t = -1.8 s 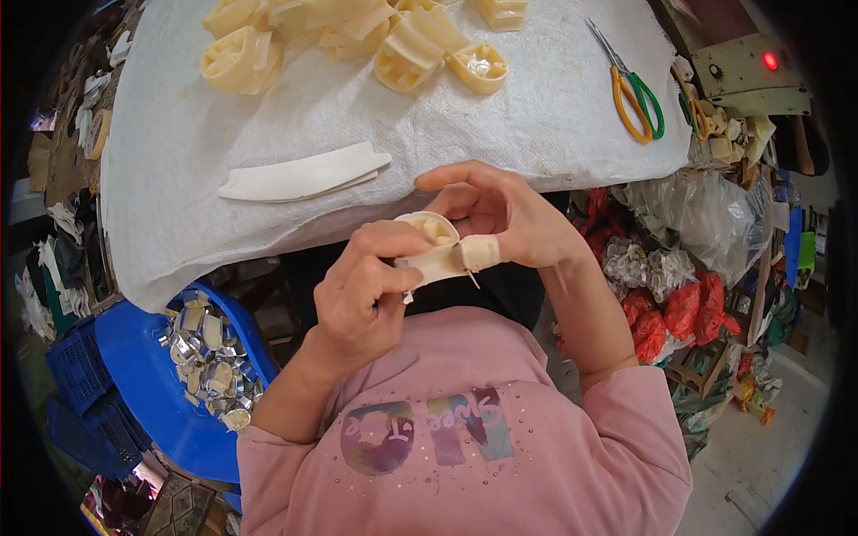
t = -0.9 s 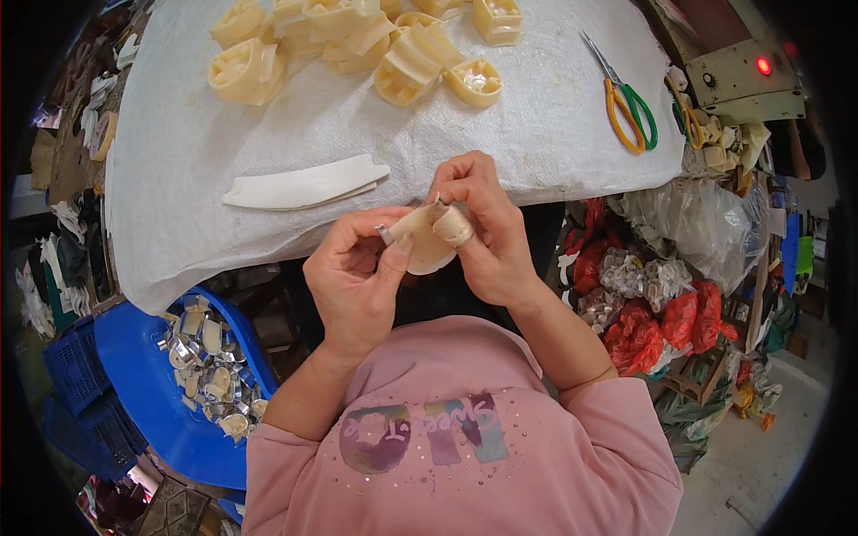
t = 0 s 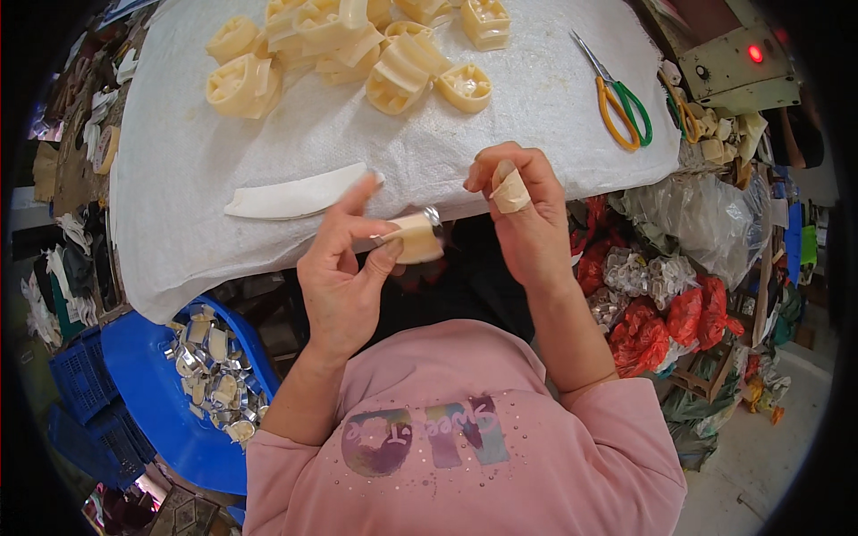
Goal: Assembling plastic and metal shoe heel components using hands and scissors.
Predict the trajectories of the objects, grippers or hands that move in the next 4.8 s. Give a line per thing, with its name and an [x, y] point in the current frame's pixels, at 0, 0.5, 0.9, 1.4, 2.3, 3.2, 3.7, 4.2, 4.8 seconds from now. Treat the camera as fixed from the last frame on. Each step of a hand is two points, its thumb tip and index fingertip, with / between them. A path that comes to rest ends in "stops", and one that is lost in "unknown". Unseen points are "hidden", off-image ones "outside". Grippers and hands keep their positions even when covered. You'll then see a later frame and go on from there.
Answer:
beige plastic heel with silver wrap: [416, 237] [436, 232] [414, 252] [410, 263] [405, 256] [399, 243] [389, 235] [401, 230] [396, 238]
left hand: [398, 239]/[389, 224] [408, 287]/[394, 194] [401, 247]/[405, 193] [387, 243]/[401, 195] [372, 222]/[376, 177] [332, 216]/[385, 189] [302, 215]/[369, 173] [343, 216]/[387, 184] [348, 243]/[363, 171]
right hand: [496, 170]/[478, 167] [440, 262]/[447, 157] [417, 287]/[437, 181] [412, 281]/[412, 219] [414, 251]/[391, 198] [442, 216]/[391, 189] [452, 216]/[435, 171] [390, 270]/[391, 186] [433, 225]/[444, 157]

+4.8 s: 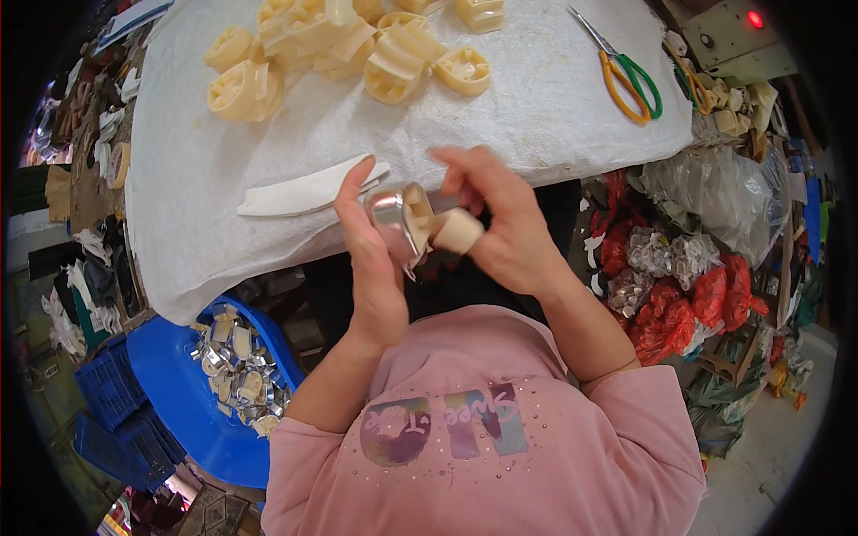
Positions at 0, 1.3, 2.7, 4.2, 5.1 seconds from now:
beige plastic heel with silver wrap: [402, 225] [441, 238] [371, 189] [447, 195] [462, 169]
green and orange handled scissors: [618, 67] [618, 67] [618, 67] [617, 64] [549, 232]
left hand: [350, 232]/[368, 162] [457, 249]/[420, 205] [328, 190]/[385, 157] [466, 235]/[437, 164] [450, 196]/[463, 139]
right hand: [439, 210]/[446, 142] [455, 199]/[433, 201] [469, 211]/[457, 163] [629, 92]/[626, 61] [543, 282]/[531, 233]

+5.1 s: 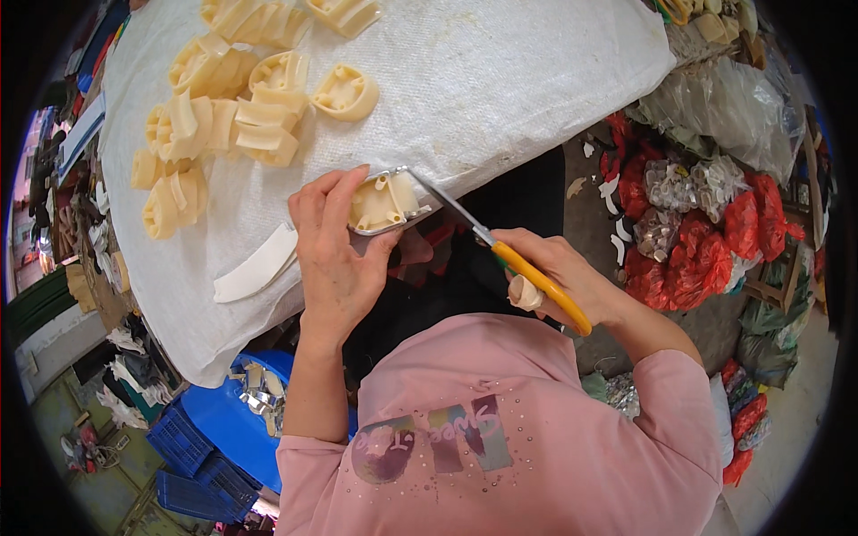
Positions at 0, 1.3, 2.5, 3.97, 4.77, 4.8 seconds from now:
beige plastic heel with silver wrap: [383, 201] [377, 203] [379, 198] [365, 188] stops
green and orange handled scissors: [496, 247] [476, 252] [489, 88] [488, 122] [496, 132] [499, 134]
left hand: [383, 231]/[368, 171] [380, 230]/[361, 173] [390, 227]/[364, 170] [383, 212]/[349, 162] stops
right hand: [509, 296]/[486, 242] [487, 298]/[461, 262] [454, 108]/[437, 48] [464, 143]/[442, 85] [479, 151]/[451, 80] [480, 149]/[450, 76]

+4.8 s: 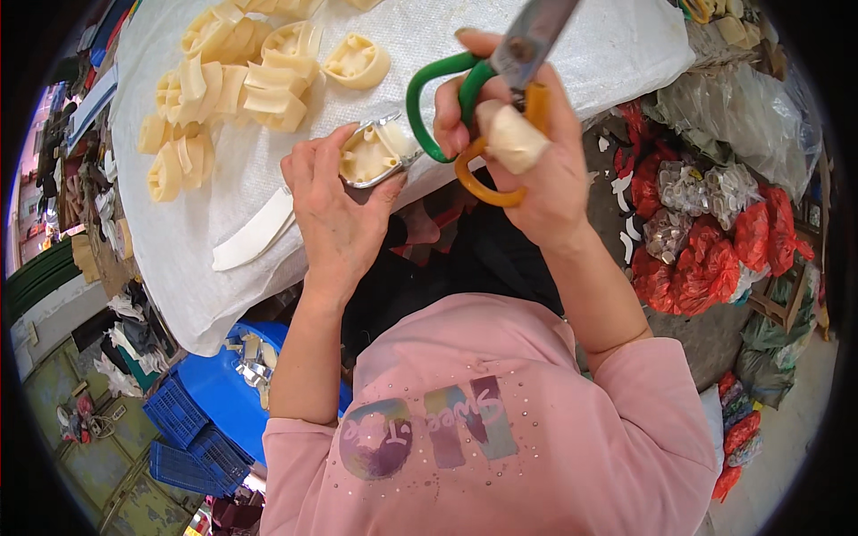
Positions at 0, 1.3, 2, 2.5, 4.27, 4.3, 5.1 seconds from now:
beige plastic heel with silver wrap: [374, 153] [316, 208] [253, 391] [276, 402] hidden hidden hidden
green and orange handled scissors: [500, 88] [566, 73] outside outside outside stops
curved white-backed silver strip: [256, 233] [256, 233] [256, 233] [256, 233] [245, 238] [243, 237] [269, 264]
left hand: [390, 181]/[355, 131] [349, 221]/[273, 189] [260, 389]/[244, 404] [275, 395]/[270, 411] [269, 264]/[253, 251] [270, 263]/[254, 251] [270, 259]/[299, 216]
right hand: [485, 116]/[459, 44] [556, 84]/[541, 31] [602, 1]/outside outside [276, 227]/[263, 222] [274, 225]/[261, 221] [323, 283]/[298, 274]

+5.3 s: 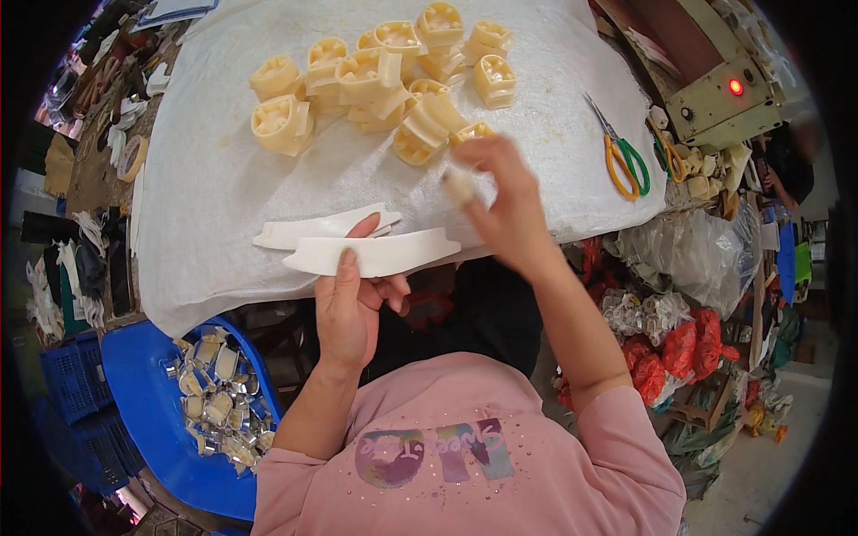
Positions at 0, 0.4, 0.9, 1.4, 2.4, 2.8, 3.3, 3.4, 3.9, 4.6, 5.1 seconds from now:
curved white-backed silver strip: [373, 255] [378, 251] [387, 247] [369, 251] [384, 270] [396, 247] [418, 251] [421, 253] [435, 259] [419, 293] [426, 275]
beige plastic heel block: [472, 138] [501, 139] [536, 160] [444, 273] [440, 279] [434, 265] [430, 260] [432, 262] [439, 271] [422, 298] [429, 288]
left hand: [346, 248]/[376, 219] [355, 252]/[375, 220] [357, 246]/[390, 218] [357, 252]/[389, 219] [383, 274]/[416, 232] [366, 253]/[387, 230] [397, 258]/[414, 248] [401, 261]/[417, 250] [376, 264]/[397, 231] [412, 271]/[448, 276] [405, 305]/[404, 283]
right hand: [454, 194]/[457, 162] [490, 152]/[497, 122] [536, 179]/[546, 145] [443, 274]/[464, 249] [449, 272]/[463, 264] [448, 280]/[455, 251] [460, 286]/[443, 263] [461, 288]/[444, 262] [457, 291]/[445, 259] [455, 311]/[434, 290] [449, 302]/[442, 275]

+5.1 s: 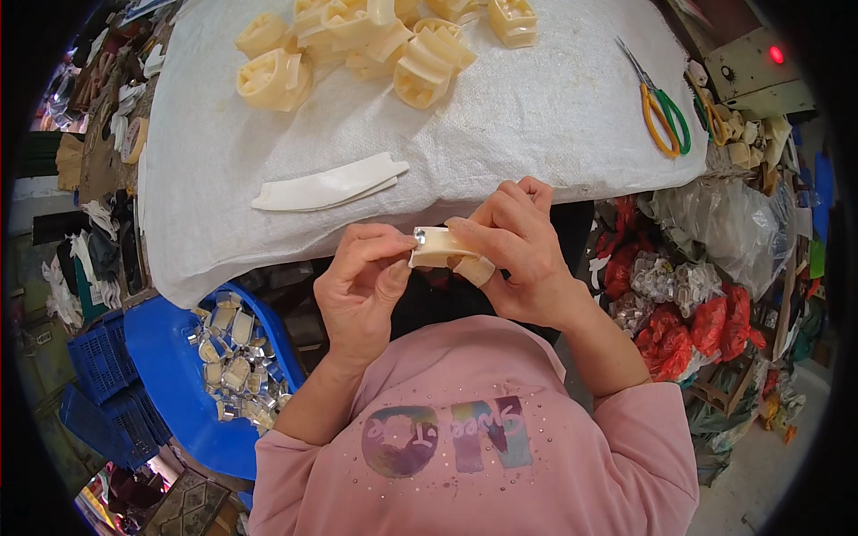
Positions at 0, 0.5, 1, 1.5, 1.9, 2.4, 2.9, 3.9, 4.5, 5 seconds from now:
curved white-backed silver strip: [429, 236] [421, 242] [430, 241] [434, 244] [437, 311] [430, 253] [443, 252] [450, 226] [437, 220] [446, 237]
beige plastic heel block: [437, 249] [431, 260] [441, 260] [447, 267] [446, 284] [456, 262] [457, 263] [449, 253] [443, 240] [445, 263]
left hand: [406, 270]/[408, 243] [400, 254]/[404, 254] [417, 252]/[414, 246] [426, 257]/[426, 240] [432, 245]/[415, 265] [442, 271]/[427, 239] [463, 274]/[431, 261] [440, 275]/[436, 283] [431, 265]/[429, 263] [433, 281]/[430, 285]
right hand: [461, 264]/[450, 235] [465, 270]/[446, 245] [471, 268]/[452, 246] [468, 272]/[450, 245] [470, 285]/[450, 269] [473, 269]/[457, 243] [468, 270]/[452, 244] [512, 242]/[483, 226] [494, 250]/[456, 227] [462, 270]/[433, 204]

